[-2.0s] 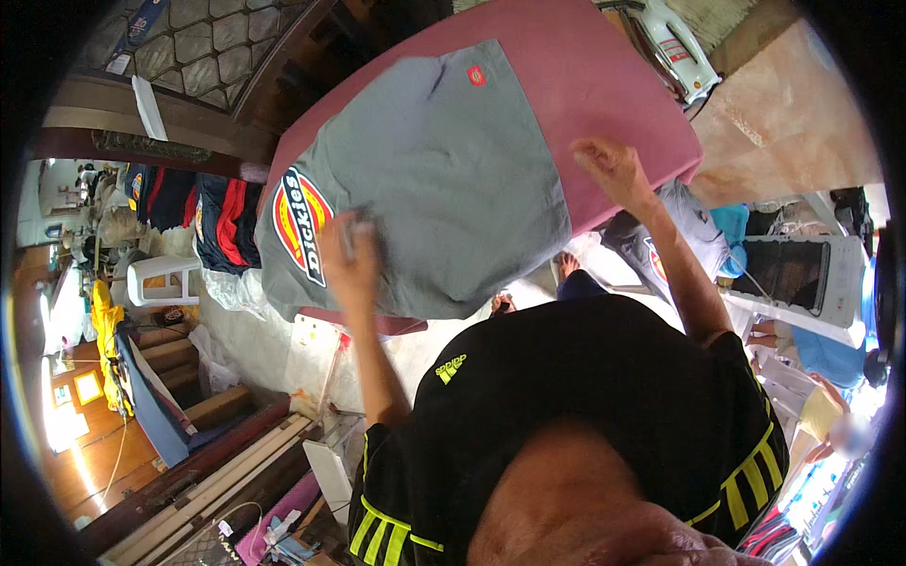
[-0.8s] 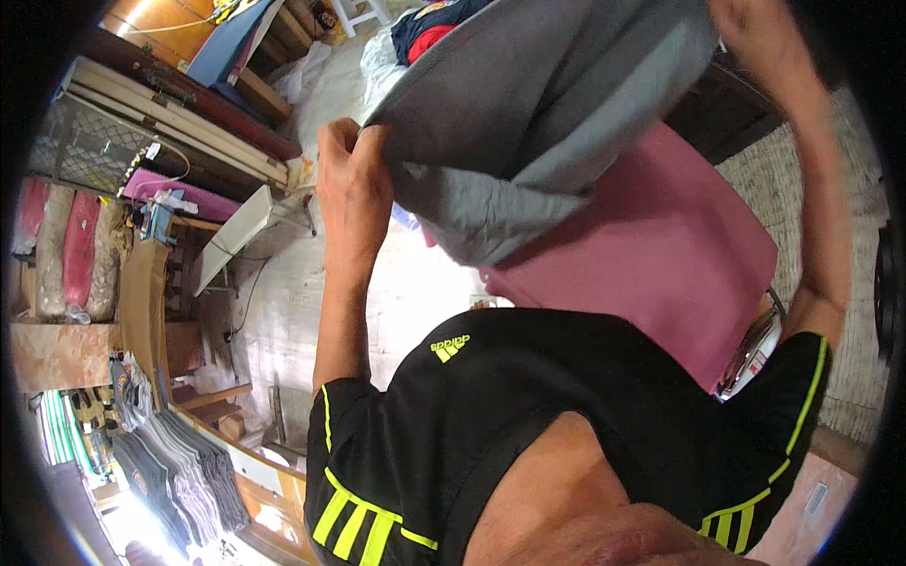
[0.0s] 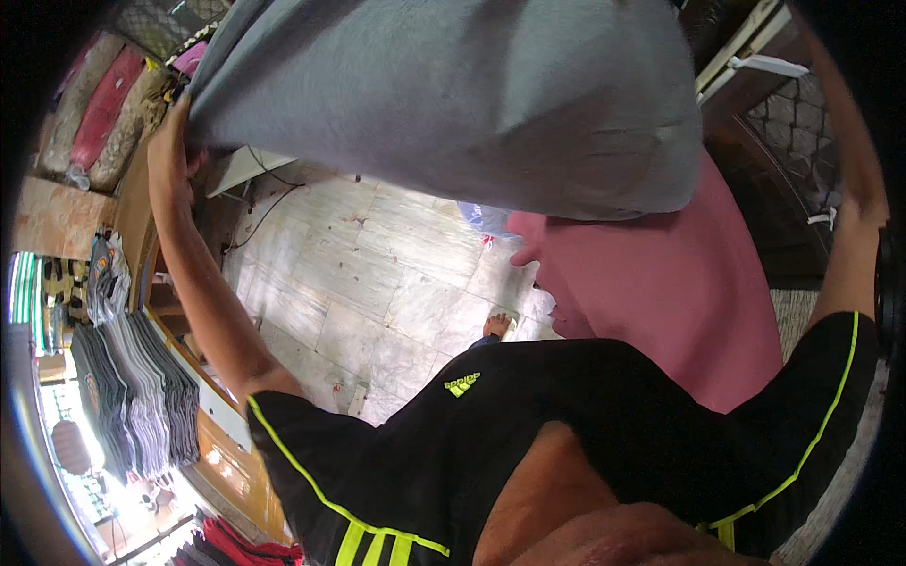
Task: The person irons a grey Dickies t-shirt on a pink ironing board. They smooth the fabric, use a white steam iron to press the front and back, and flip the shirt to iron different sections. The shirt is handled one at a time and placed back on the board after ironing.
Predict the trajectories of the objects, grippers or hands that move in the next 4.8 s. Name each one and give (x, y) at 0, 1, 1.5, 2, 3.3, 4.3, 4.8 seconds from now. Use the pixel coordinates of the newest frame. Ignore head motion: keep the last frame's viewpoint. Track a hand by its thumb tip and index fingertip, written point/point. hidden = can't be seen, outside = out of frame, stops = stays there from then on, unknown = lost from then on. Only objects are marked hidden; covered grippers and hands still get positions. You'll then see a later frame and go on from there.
grey sleeveless Dickies t-shirt: (460, 106) (436, 261) (430, 134) (614, 224) (646, 291) (674, 301) (679, 300)
left hand: (176, 102)/(192, 118) (274, 310)/(262, 315) (251, 164)/(241, 171) (601, 451)/(640, 397) (658, 461)/(690, 455) (618, 305)/(627, 294) (587, 137)/(571, 127)
right hand: (760, 109)/(737, 87) (570, 104)/(561, 108) (556, 3)/outside (848, 204)/(847, 191) (800, 331)/(807, 330) (719, 407)/(737, 400) (714, 417)/(731, 412)

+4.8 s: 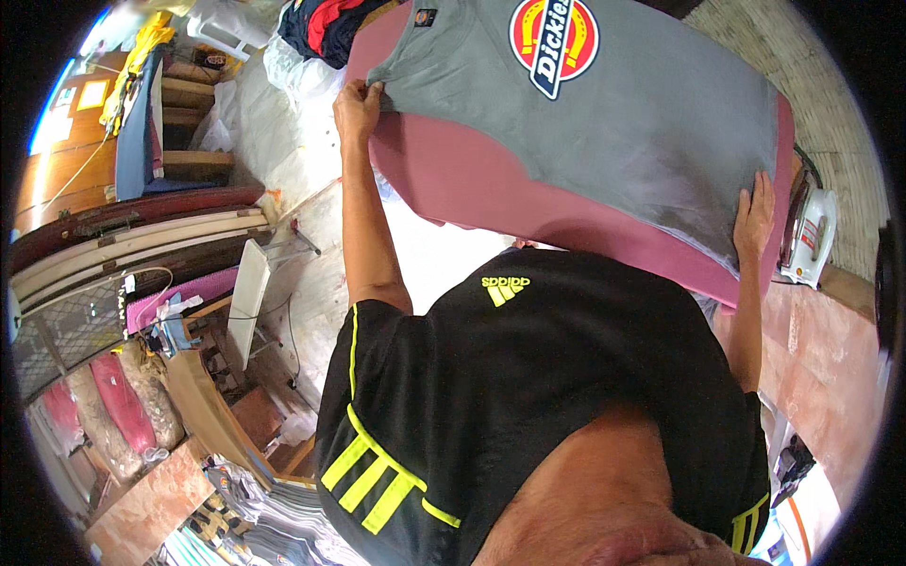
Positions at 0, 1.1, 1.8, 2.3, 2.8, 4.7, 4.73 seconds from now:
grey sleeveless Dickies t-shirt: (616, 106) (656, 91) stops
left hand: (381, 83)/(365, 88) (573, 170)/(586, 123) (745, 78)/(743, 53) (746, 68)/(751, 44) (785, 476)/(798, 425) (684, 139)/(714, 94) (674, 112)/(689, 65)
right hand: (747, 189)/(759, 171) (713, 205)/(735, 183) (694, 174)/(727, 156) (707, 189)/(736, 174) (714, 192)/(740, 176) (724, 203)/(744, 187) (728, 201)/(746, 185)

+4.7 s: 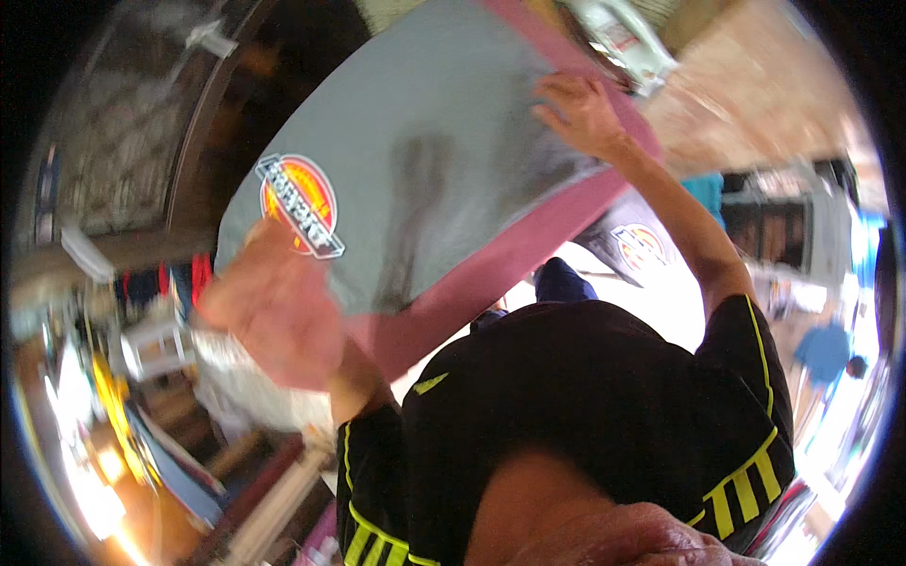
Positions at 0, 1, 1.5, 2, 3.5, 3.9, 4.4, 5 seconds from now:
grey sleeveless Dickies t-shirt: (396, 163) (373, 175) (391, 186) (404, 188) (402, 176) stops
white steam iron: (620, 40) (620, 40) (620, 40) (620, 40) (634, 46) (494, 168) (363, 108) (443, 32)
left hand: (349, 236)/(308, 192) (267, 338)/(269, 350) (349, 306)/(328, 312) (407, 313)/(400, 309) (386, 201)/(331, 197) (291, 237)/(256, 237) (292, 233)/(259, 231) (291, 245)/(257, 243)
right hand: (540, 116)/(535, 84) (320, 304)/(294, 307) (378, 249)/(344, 249) (430, 249)/(390, 226) (622, 6)/(626, 14) (479, 141)/(492, 119) (317, 91)/(335, 72) (430, 14)/(438, 1)

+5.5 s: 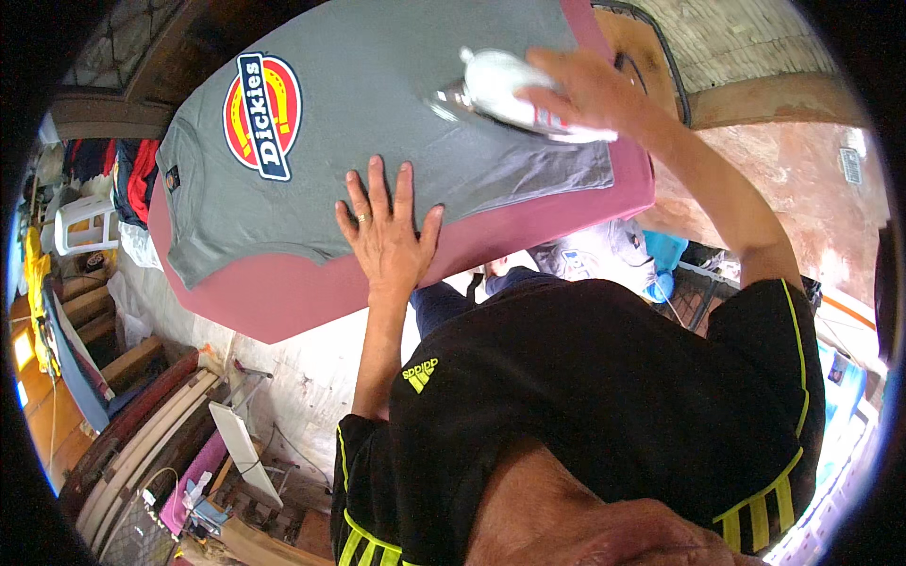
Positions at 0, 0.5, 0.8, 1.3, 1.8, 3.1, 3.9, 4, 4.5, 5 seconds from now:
white steam iron: (521, 102) (578, 6) (583, 64) (557, 137) (605, 166) (359, 249) (280, 247) (290, 245) (384, 175) (350, 22)
left hand: (436, 210)/(406, 167) (432, 213)/(399, 173) (430, 211)/(395, 169) (384, 213)/(337, 193) (386, 210)/(336, 193) (343, 261)/(335, 247) (237, 228)/(218, 211) (238, 231)/(218, 212) (255, 216)/(225, 204) (378, 167)/(336, 128)
right hand: (523, 94)/(528, 68) outside outside (515, 118)/(518, 92) (600, 158)/(595, 129) (346, 217)/(371, 184) (296, 218)/(318, 188) (302, 216)/(322, 182) (414, 124)/(444, 119) outside

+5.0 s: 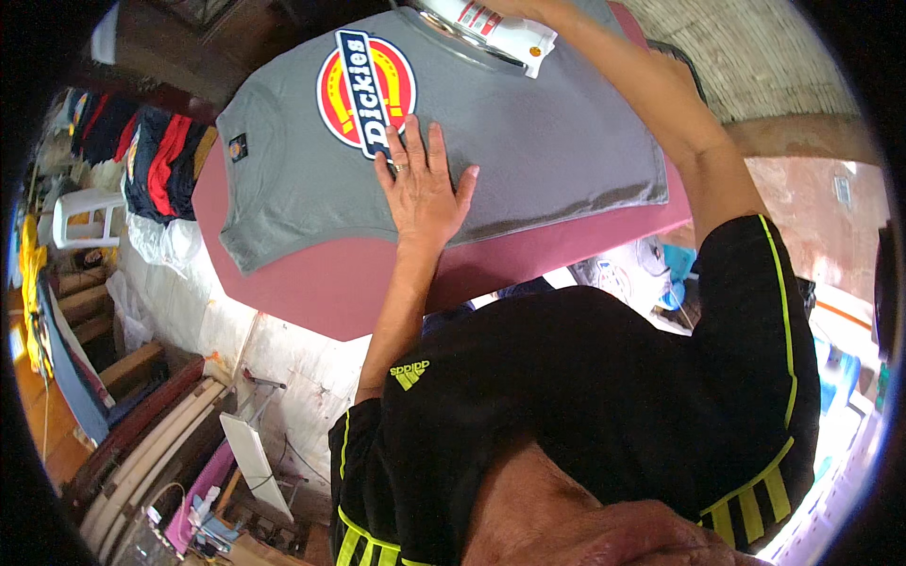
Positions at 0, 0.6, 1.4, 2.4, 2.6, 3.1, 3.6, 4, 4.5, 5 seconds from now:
grey sleeveless Dickies t-shirt: (460, 120) (460, 120) (460, 120) (460, 120) (460, 120) (460, 120) (371, 144) (345, 179) (412, 169) (376, 157)
white steam iron: (481, 25) (618, 143) (635, 121) (624, 175) (576, 191) (461, 250) (298, 255) (265, 264) (434, 244) (331, 243)
left hand: (473, 168)/(433, 125) (463, 174)/(425, 131) (601, 227)/(611, 199) (455, 225)/(418, 213) (420, 247)/(400, 234) (235, 231)/(218, 243) (238, 236)/(237, 248) (221, 278)/(225, 276) (239, 237)/(236, 253) (234, 243)/(233, 249)
right hand: outside (631, 135)/(640, 131) (633, 100)/(632, 86) (630, 172)/(627, 152) (571, 186)/(576, 166) (452, 237)/(470, 214) (282, 255)/(303, 223) (251, 266)/(248, 237) (426, 233)/(443, 208) (318, 243)/(340, 213)

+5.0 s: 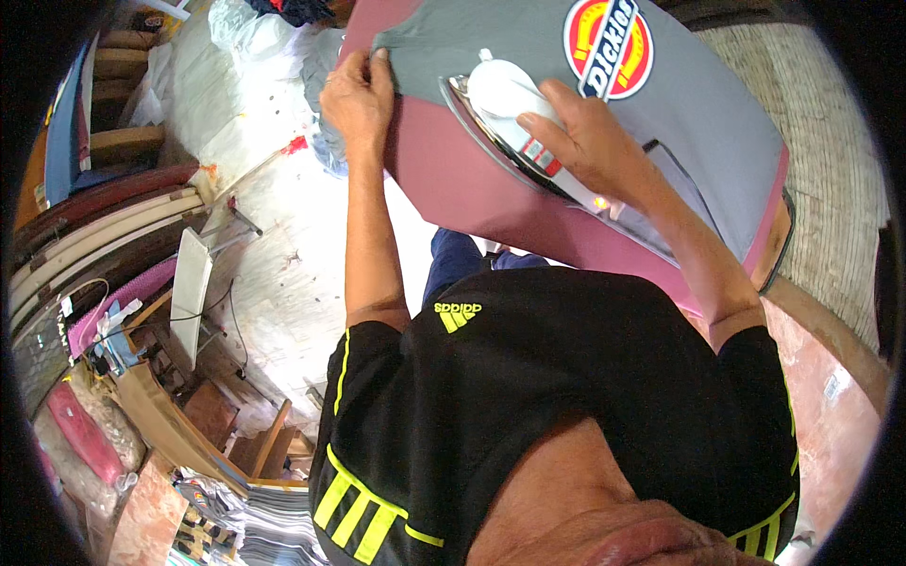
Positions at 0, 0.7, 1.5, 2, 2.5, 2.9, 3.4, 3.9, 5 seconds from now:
grey sleeveless Dickies t-shirt: (658, 120) (645, 101) (654, 117) (609, 126) stops
white steam iron: (521, 130) (517, 125) (550, 127) (685, 206) (736, 155) (732, 256) (754, 197) (734, 245) (756, 294)
left hand: (384, 53)/(372, 58) (413, 44)/(388, 47) (400, 43)/(378, 56) (613, 159)/(617, 101) (617, 198)/(626, 138) (611, 191)/(626, 134) (608, 185)/(612, 130) (587, 181)/(582, 128) (697, 203)/(708, 190)
right hand: (521, 121)/(544, 114) (522, 111)/(538, 101) (553, 122)/(577, 115) (712, 203)/(703, 207) (765, 92)/(761, 91) (746, 266)/(750, 265) (791, 152)/(784, 151) (750, 243)/(762, 226) (780, 290)/(775, 282)

